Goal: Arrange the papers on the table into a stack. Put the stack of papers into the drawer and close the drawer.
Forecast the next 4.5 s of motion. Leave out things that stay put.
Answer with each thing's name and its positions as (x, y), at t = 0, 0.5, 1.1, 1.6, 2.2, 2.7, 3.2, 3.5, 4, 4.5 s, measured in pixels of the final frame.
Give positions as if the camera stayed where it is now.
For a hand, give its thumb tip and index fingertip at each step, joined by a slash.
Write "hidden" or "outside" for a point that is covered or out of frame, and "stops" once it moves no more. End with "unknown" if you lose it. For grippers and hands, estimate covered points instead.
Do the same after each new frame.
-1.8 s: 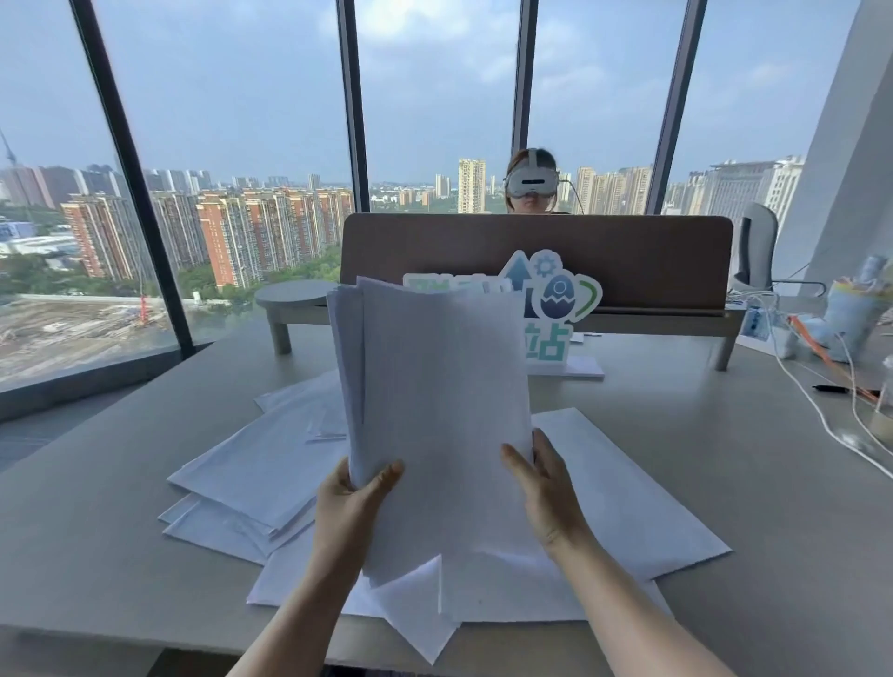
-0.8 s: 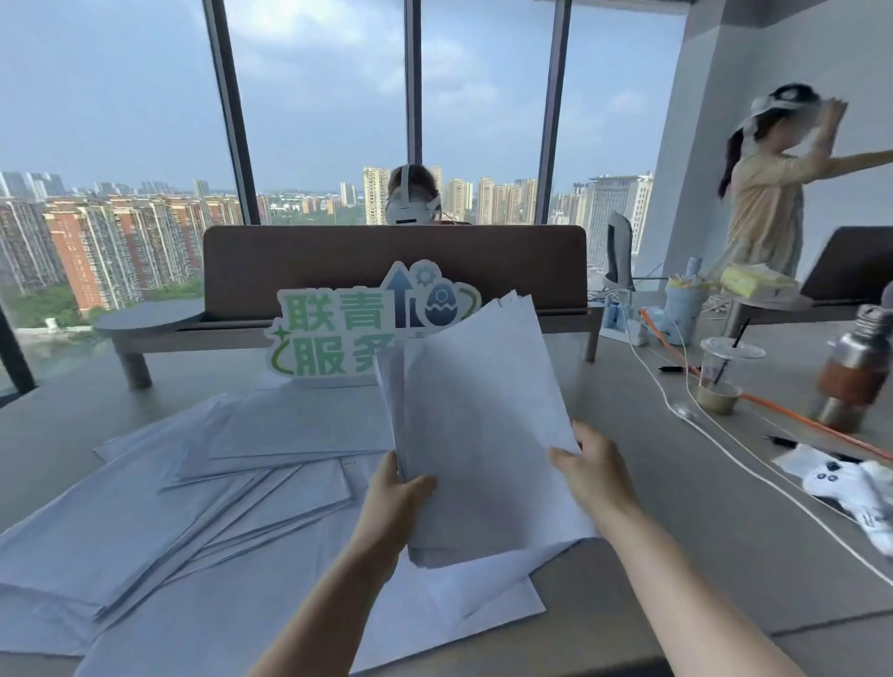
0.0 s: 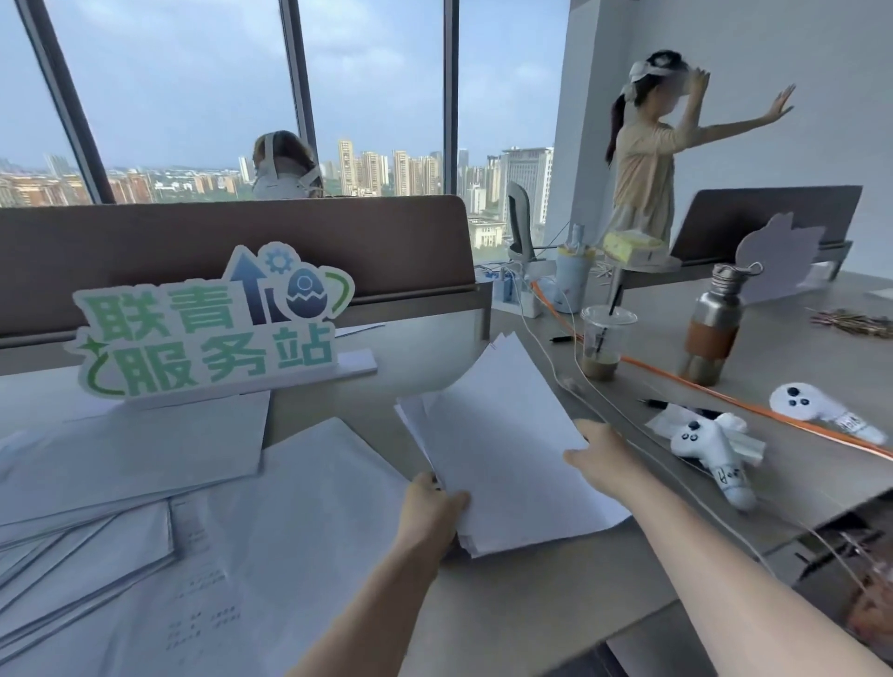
bunch of white papers: (300, 544) (300, 544) (300, 544) (300, 544) (274, 575) (315, 569) (276, 498) (260, 451) (314, 464) (325, 496)
left hand: (471, 503)/(465, 490) (459, 508)/(467, 503) (332, 513)/(334, 488) (160, 614)/(157, 562) (183, 639)/(168, 636) (228, 613)/(224, 564) (159, 550)/(161, 507) (116, 551)/(111, 521) (108, 530)/(118, 494) (192, 499)/(184, 453)
right hand: (572, 455)/(559, 448) (568, 460)/(571, 450) (401, 483)/(407, 454) (290, 585)/(346, 519) (279, 666)/(322, 550) (347, 537)/(394, 482) (328, 503)/(327, 490) (302, 492)/(288, 472) (342, 478)/(340, 460) (368, 495)/(350, 487)

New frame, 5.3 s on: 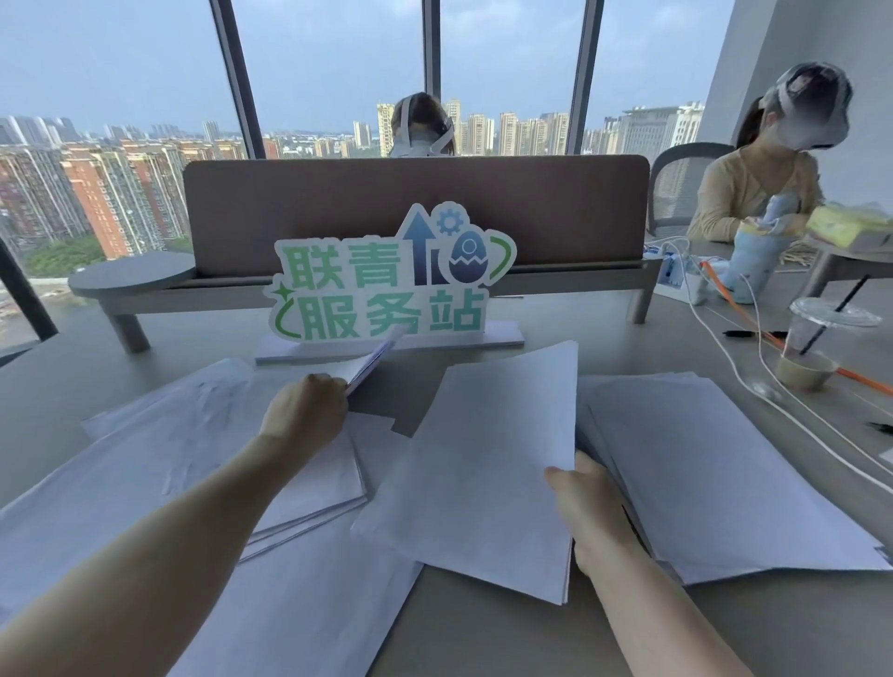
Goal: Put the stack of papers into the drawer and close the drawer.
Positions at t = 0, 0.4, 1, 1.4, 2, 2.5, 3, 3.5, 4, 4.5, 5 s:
bunch of white papers: (488, 468) (484, 479) (536, 519) (512, 526) (480, 364) (476, 396) (437, 460) (392, 508) (394, 512) (426, 523) (416, 531)
few white paper sheets: (300, 405) (379, 451) (471, 532) (489, 520) hidden hidden hidden hidden hidden hidden hidden
few white paper sheets: hidden (261, 456) (261, 456) (261, 456) (261, 456) (261, 456) (261, 456) (219, 484) (126, 501) (291, 496) (360, 508)
left hand: (329, 394)/(330, 402) (426, 403)/(415, 416) (512, 449)/(513, 469) (528, 438)/(520, 460) (400, 384)/(383, 369) (378, 463)/(378, 445) (259, 497)/(233, 457) (194, 553)/(188, 496) (152, 515)/(164, 501) (353, 496)/(355, 499) (451, 522)/(447, 542)
right hand: (556, 480)/(535, 466) (536, 489)/(514, 462) (513, 477)/(493, 475) (535, 498)/(512, 483) (555, 387)/(546, 348) (523, 449)/(519, 425) (486, 473)/(479, 458) (442, 515)/(439, 503) (449, 518)/(440, 506) (460, 493)/(442, 485) (464, 444)/(437, 480)

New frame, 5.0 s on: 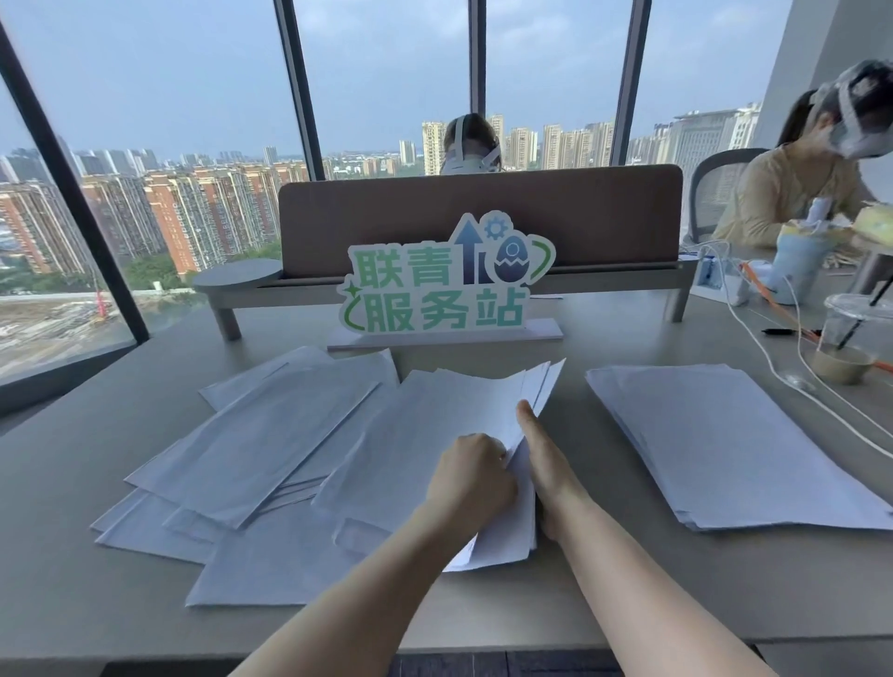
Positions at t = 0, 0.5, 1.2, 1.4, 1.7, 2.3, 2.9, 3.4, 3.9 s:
bunch of white papers: (467, 475) (466, 454) (476, 377) (498, 390) (505, 421) (485, 451) (495, 467) (477, 461) (492, 355)
white paper sheet: (251, 444) (251, 444) (251, 444) (251, 444) (251, 444) (248, 433) (440, 438) (469, 455) hidden
left hand: (497, 466)/(493, 482) (442, 424)/(425, 403) (398, 405)/(394, 398) (372, 417)/(365, 405) (312, 471)/(286, 444) (294, 431)/(298, 438) (473, 444)/(463, 454) (507, 461)/(489, 482) (417, 374)/(407, 355)
right hand: (508, 400)/(484, 437) (513, 454)/(502, 445) (519, 414)/(510, 401) (538, 408)/(528, 400) (538, 431)/(534, 422) (525, 461)/(517, 449) (524, 430)/(517, 438) (533, 468)/(518, 456) (541, 383)/(529, 366)

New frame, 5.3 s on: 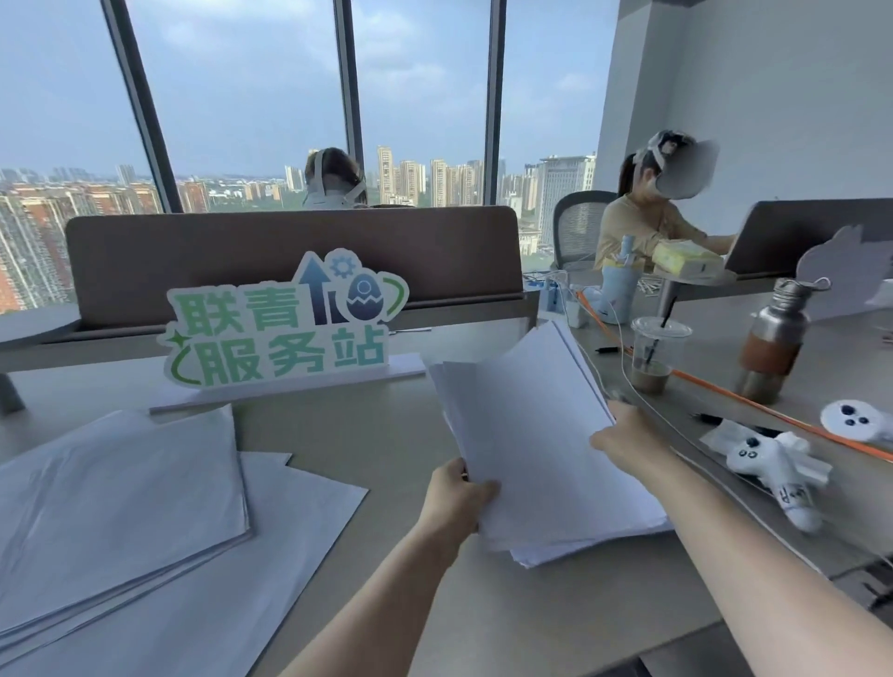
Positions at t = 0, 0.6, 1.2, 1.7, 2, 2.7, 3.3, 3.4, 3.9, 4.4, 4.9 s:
bunch of white papers: (544, 440) (547, 464) (526, 449) stops
bunch of white papers: (133, 510) (133, 510) (133, 510) (133, 510) (133, 510) (133, 506) (114, 503) (113, 486) (103, 427) outside outside
left hand: (497, 492)/(497, 480) (523, 497)/(516, 500) (459, 504)/(451, 482) (209, 536)/(216, 512) (74, 572)/(36, 552) (59, 603)/(20, 566) outside outside outside outside outside
right hand: (602, 442)/(595, 431) (611, 461)/(615, 451) (532, 442)/(530, 421) (285, 534)/(300, 501) (207, 541)/(233, 502) (198, 511)/(225, 505) (199, 524)/(208, 512) (198, 522)/(211, 519) (195, 481)/(194, 480) (179, 491)/(175, 501) (173, 494)/(205, 465)

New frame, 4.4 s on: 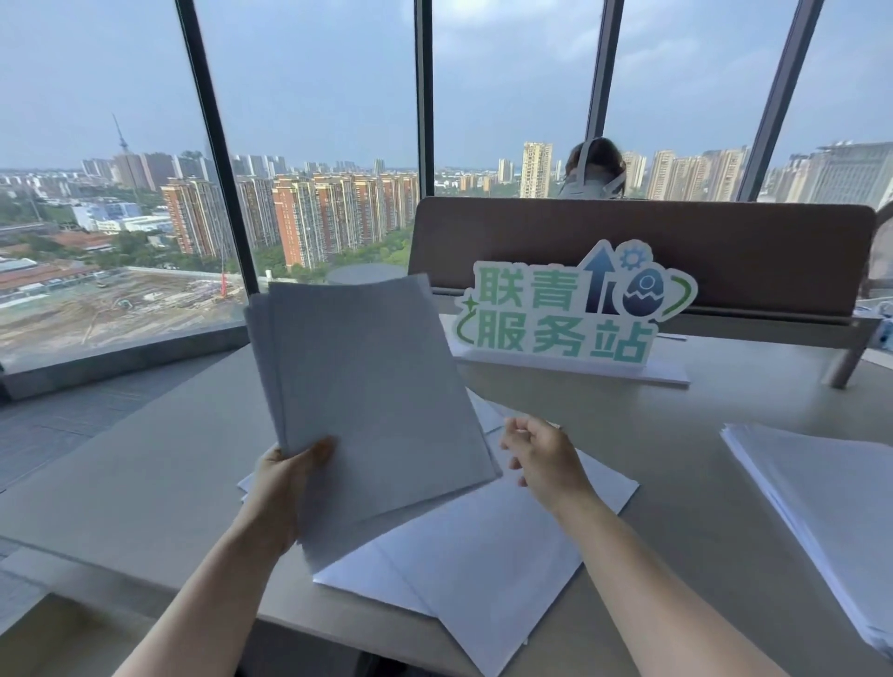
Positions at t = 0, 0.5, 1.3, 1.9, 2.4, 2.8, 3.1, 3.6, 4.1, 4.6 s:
bunch of white papers: (366, 405) (306, 430) (318, 438) (317, 436) (310, 424) (343, 436) (355, 434) (369, 428) (379, 431) (376, 431)
few white paper sheets: (486, 415) (486, 415) (419, 399) (421, 378) (480, 479) (513, 526) (528, 518) (529, 533) (514, 544) (488, 557)
left hand: (340, 445)/(334, 440) (275, 461)/(274, 455) (280, 467)/(279, 458) (277, 463)/(276, 454) (273, 461)/(272, 453) (311, 470)/(310, 464) (323, 466)/(322, 459) (343, 453)/(340, 446) (355, 456)/(352, 451) (352, 457)/(351, 451)
right hand: (506, 428)/(499, 435) (481, 428)/(497, 413) (442, 430)/(484, 414) (482, 392)/(488, 389) (553, 461)/(545, 445) (599, 502)/(580, 472) (600, 499)/(580, 451) (602, 466)/(574, 411) (556, 476)/(600, 467) (549, 482)/(583, 469)

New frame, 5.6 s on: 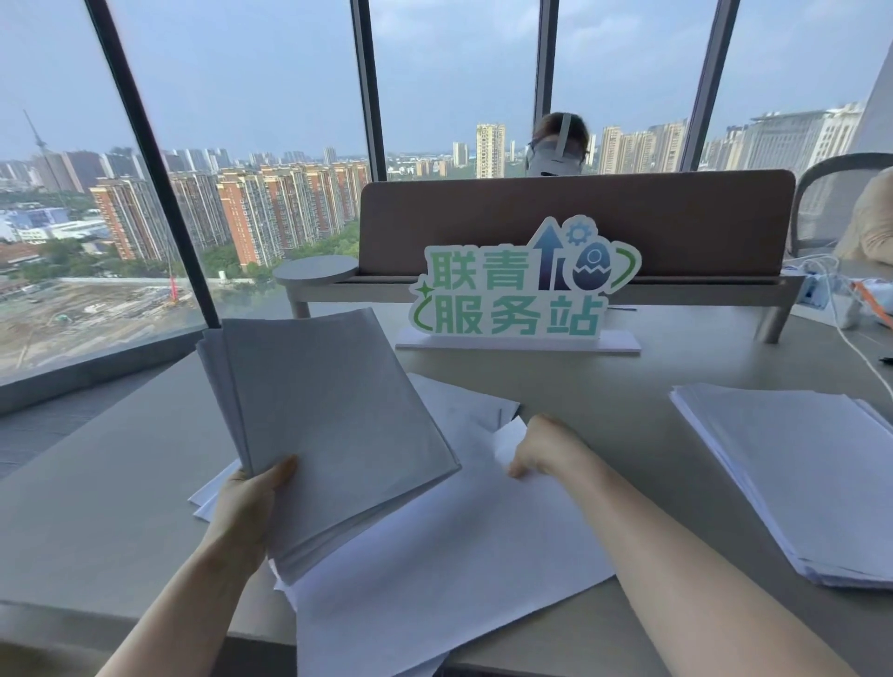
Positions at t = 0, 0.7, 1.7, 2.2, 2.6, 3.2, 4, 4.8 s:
bunch of white papers: (325, 430) (322, 441) (355, 368) (458, 373) (506, 398) (526, 381) (475, 381) (264, 426)
few white paper sheets: (446, 558) (438, 564) (568, 405) (541, 385) (556, 410) hidden hidden hidden
left hand: (299, 459)/(295, 452) (294, 470)/(290, 460) (320, 400)/(320, 392) (433, 392)/(442, 403) (443, 396)/(467, 405) (466, 416)/(465, 406) (435, 435)/(432, 434) (233, 480)/(226, 482)
right hand: (519, 470)/(532, 454) (530, 465)/(531, 460) (599, 273)/(590, 261) (567, 242)/(557, 230) (560, 261)/(552, 253) (526, 233)/(535, 167) (536, 398)/(534, 375) (406, 501)/(469, 444)

